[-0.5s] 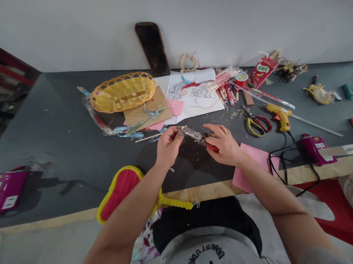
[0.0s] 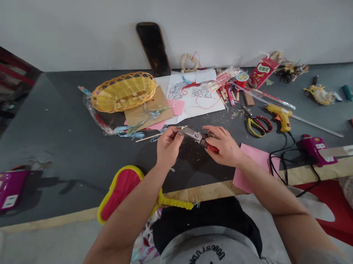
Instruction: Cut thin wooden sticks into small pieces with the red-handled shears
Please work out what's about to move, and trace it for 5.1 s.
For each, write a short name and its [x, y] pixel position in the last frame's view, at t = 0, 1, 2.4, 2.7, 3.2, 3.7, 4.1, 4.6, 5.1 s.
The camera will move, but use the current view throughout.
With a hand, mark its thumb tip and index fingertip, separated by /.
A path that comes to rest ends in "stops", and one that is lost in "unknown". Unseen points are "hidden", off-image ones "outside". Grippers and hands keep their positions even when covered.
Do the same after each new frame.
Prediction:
short thin wooden stick: [178, 129] [179, 130] [182, 132] [183, 135] [184, 136] [183, 137] [185, 138] [183, 135] [185, 138]
left hand: [185, 131]/[183, 134] [185, 133]/[185, 138] [190, 135]/[189, 138] [193, 139]/[192, 142] [193, 139]/[195, 146] [192, 142]/[193, 143] [194, 142]/[189, 145] [194, 139]/[190, 141] [195, 143]/[192, 143]
right hand: [208, 148]/[206, 148] [211, 147]/[202, 133] [214, 145]/[209, 144] [211, 147]/[207, 143] [212, 150]/[203, 136] [212, 148]/[203, 131] [211, 150]/[201, 134] stops

